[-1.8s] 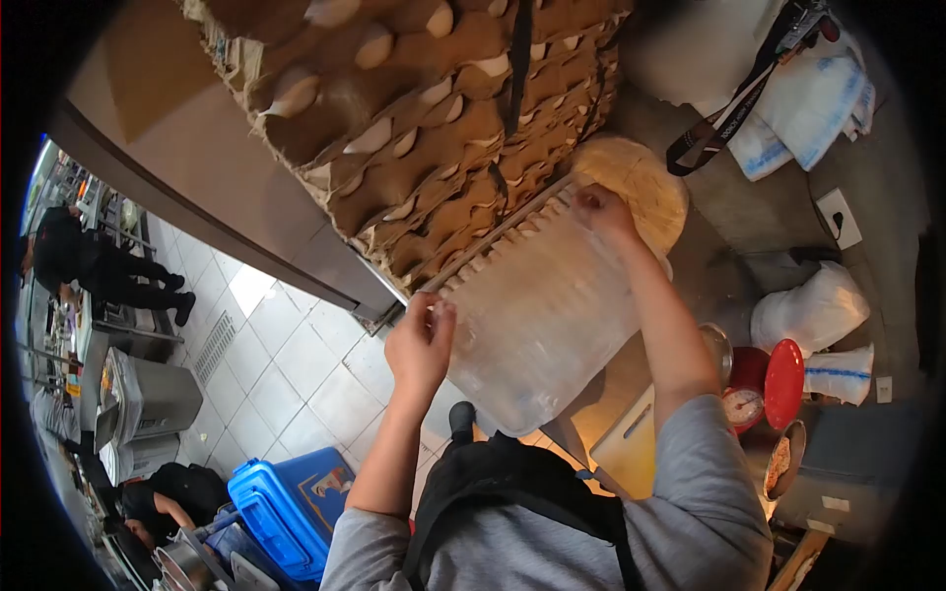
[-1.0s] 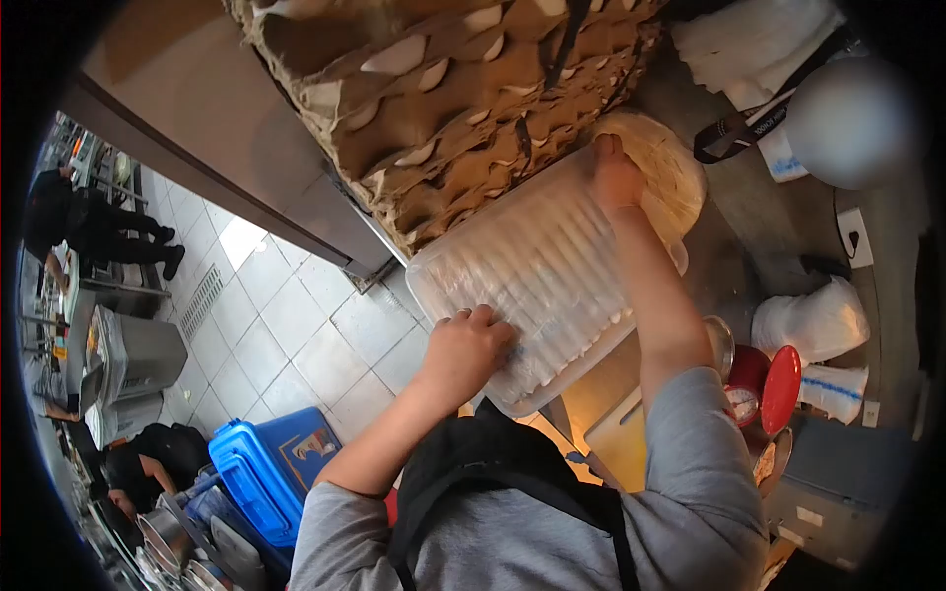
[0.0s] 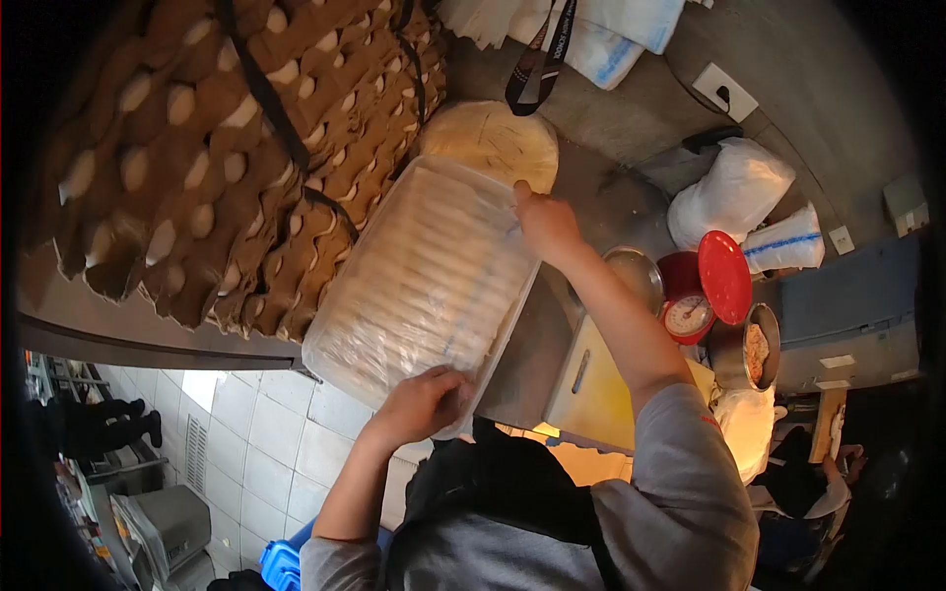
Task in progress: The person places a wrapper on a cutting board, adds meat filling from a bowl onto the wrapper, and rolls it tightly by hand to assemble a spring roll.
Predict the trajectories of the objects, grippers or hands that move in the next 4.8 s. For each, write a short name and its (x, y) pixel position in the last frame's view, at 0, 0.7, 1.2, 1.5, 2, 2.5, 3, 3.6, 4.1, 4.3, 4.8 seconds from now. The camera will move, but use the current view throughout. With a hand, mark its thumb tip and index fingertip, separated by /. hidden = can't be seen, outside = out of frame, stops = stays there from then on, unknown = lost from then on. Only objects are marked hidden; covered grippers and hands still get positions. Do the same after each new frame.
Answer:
clear plastic container lid: (423, 293) (429, 294) (423, 292) (423, 289) (429, 289) (453, 285) (465, 291) stops
round spring roll wrapper: hidden hidden hidden hidden hidden (747, 429) (747, 429) (756, 428) (811, 462) (786, 442) (659, 388)
left hand: (456, 406)/(464, 390) (378, 383)/(356, 349) (389, 380)/(384, 355) (441, 409)/(447, 395) (385, 385)/(361, 334) (449, 413)/(452, 411) (620, 419)/(626, 417) (753, 444)/(760, 435) (760, 452)/(772, 429) (741, 408)/(728, 400) (646, 394)/(632, 367)
right hand: (524, 214)/(522, 202) (460, 190)/(459, 178) (510, 208)/(505, 204) (516, 225)/(510, 213) (421, 194)/(421, 175) (577, 285)/(568, 266) (732, 443)/(744, 435) (764, 454)/(763, 449) (820, 468)/(818, 464) (822, 447)/(820, 442) (702, 408)/(708, 405)

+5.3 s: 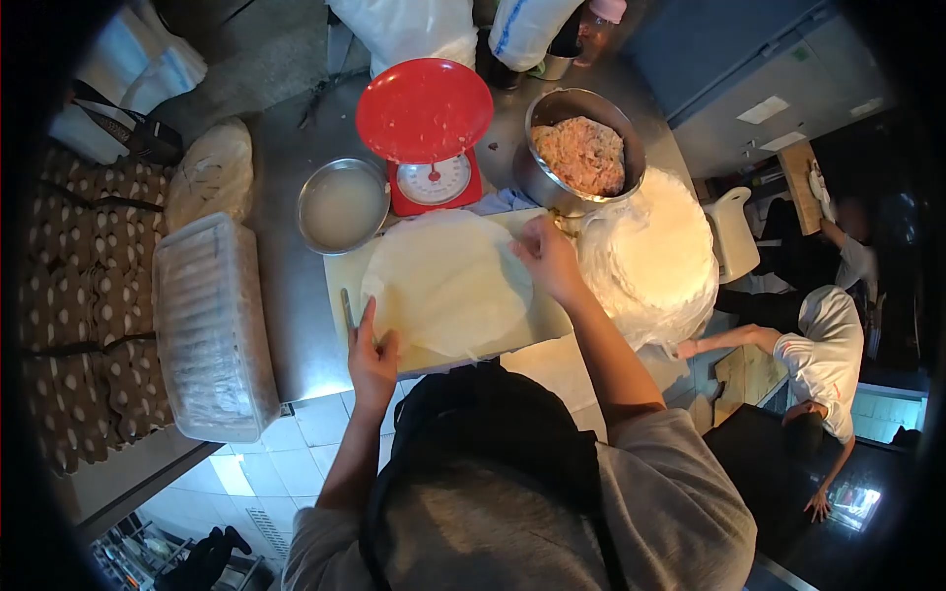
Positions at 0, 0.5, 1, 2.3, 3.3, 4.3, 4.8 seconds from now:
portion of minced meat filling: hidden hidden hidden (546, 143) (477, 77) (425, 106) (417, 109)
left hand: (393, 333)/(373, 303) (377, 306)/(371, 283) (426, 362)/(431, 348) (550, 169)/(517, 142) (525, 275)/(481, 232) (430, 364)/(413, 331) (418, 366)/(410, 340)
right hand: (517, 250)/(529, 234) (543, 276)/(539, 259) (539, 316)/(529, 309) (533, 142)/(530, 138) (488, 103)/(473, 73) (437, 59)/(431, 46) (432, 130)/(447, 90)

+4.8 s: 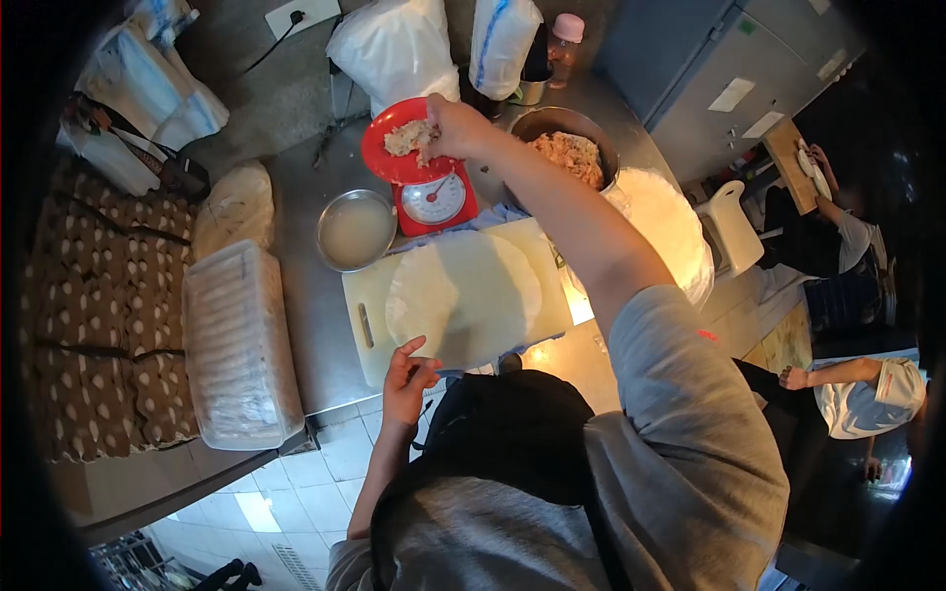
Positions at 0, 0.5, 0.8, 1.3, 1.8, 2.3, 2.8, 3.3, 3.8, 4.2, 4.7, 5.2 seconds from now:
portion of minced meat filling: (411, 139) (417, 138) (417, 138) (417, 138) (411, 166) (462, 292) (464, 296) (465, 296) (446, 296) (470, 293) (464, 293) (475, 288)
left hand: (429, 362)/(421, 340) (436, 353)/(429, 332) (441, 348)/(434, 326) (432, 346)/(425, 326) (412, 350)/(405, 330) (465, 314)/(461, 289) (458, 319)/(446, 280) (450, 318)/(450, 283) (448, 318)/(445, 291) (469, 318)/(458, 270) (499, 293)/(500, 269) (468, 307)/(467, 282)
right hand: (426, 156)/(434, 121) (444, 135)/(437, 128) (520, 88)/(519, 94) (438, 145)/(421, 109) (425, 189)/(404, 168) (475, 311)/(462, 303) (494, 301)/(487, 286) (489, 300)/(481, 286) (458, 317)/(451, 310) (496, 296)/(492, 283) (514, 294)/(507, 274) (500, 287)/(498, 273)

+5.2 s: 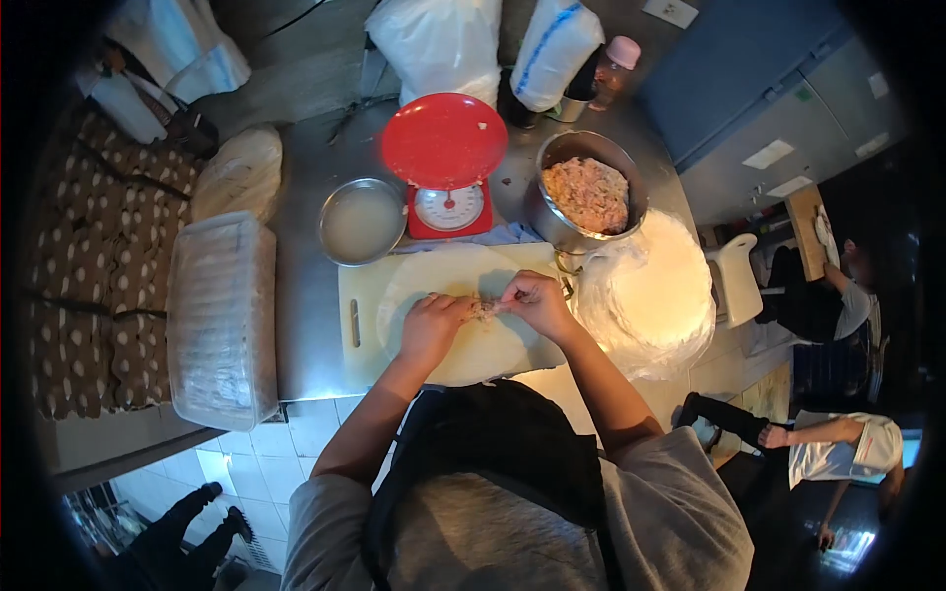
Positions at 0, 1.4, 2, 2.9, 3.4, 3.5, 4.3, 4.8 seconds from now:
portion of minced meat filling: (476, 309) (447, 315) (451, 314) (457, 315) (457, 316) (464, 313) (454, 315) (464, 315)
left hand: (464, 326)/(468, 299) (412, 338)/(410, 312) (492, 323)/(495, 298) (409, 340)/(411, 317) (443, 332)/(443, 314) (455, 327)/(456, 308) (505, 319)/(507, 295) (408, 342)/(407, 319)
right hand: (501, 312)/(502, 297) (483, 318)/(482, 308) (513, 313)/(510, 293) (518, 316)/(511, 294) (479, 319)/(477, 313) (482, 319)/(480, 310) (527, 310)/(523, 294) (527, 312)/(520, 293)

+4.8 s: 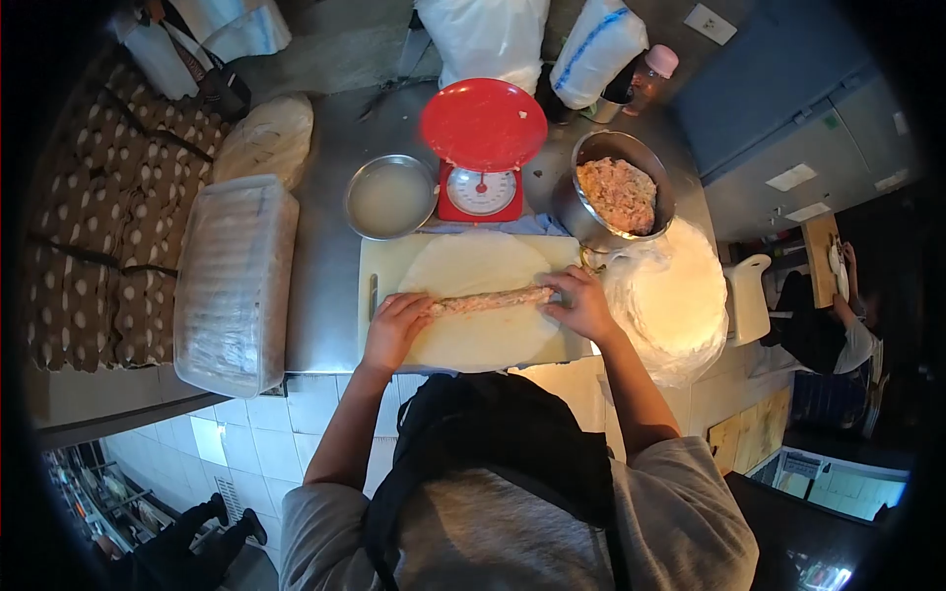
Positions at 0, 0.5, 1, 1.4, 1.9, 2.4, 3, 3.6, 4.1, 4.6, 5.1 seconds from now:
round spring roll wrapper: (480, 298) (480, 298) (480, 298) (480, 298) (480, 298) (480, 298) (474, 299) (472, 275) (469, 274) (473, 277) (477, 280)
left hand: (426, 322)/(428, 299) (431, 320)/(430, 291) (442, 322)/(445, 296) (524, 311)/(529, 287) (440, 321)/(442, 298) (424, 329)/(422, 291) (423, 371)/(425, 340) (426, 294)/(427, 287) (481, 320)/(486, 294) (492, 318)/(495, 298) (446, 328)/(445, 309)
right hand: (549, 304)/(544, 284) (517, 309)/(511, 294) (500, 307)/(498, 299) (540, 305)/(538, 283) (549, 302)/(547, 285) (552, 315)/(552, 286) (534, 382)/(526, 354) (537, 297)/(526, 280) (529, 285)/(524, 270) (517, 310)/(513, 301) (466, 325)/(458, 308)

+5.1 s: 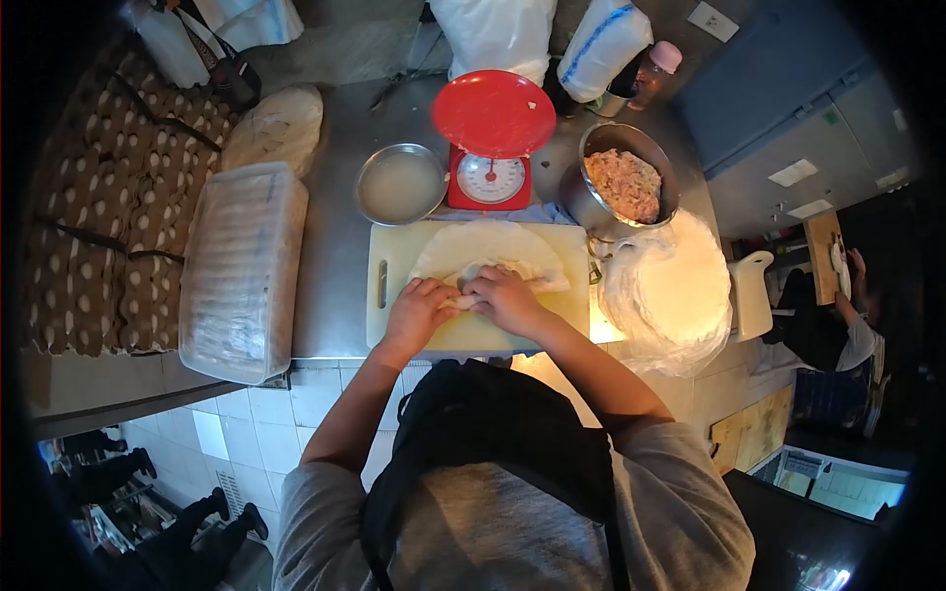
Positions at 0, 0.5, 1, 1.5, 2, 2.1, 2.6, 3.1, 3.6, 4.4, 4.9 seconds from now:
left hand: (455, 313)/(454, 294) (438, 264)/(442, 245) (467, 264)/(472, 249) (506, 255)/(516, 241) (502, 235)/(513, 234) (502, 234)/(512, 233) (502, 230)/(513, 233) (508, 286)/(522, 242) (459, 320)/(455, 300) (472, 332)/(476, 300) (422, 287)/(426, 274)
right hand: (475, 311)/(467, 294) (451, 320)/(442, 300) (502, 308)/(492, 285) (542, 313)/(537, 287) (487, 318)/(479, 297) (474, 323)/(465, 301) (439, 324)/(432, 306) (534, 313)/(528, 290) (516, 316)/(512, 293) (527, 332)/(511, 295) (551, 266)/(545, 250)

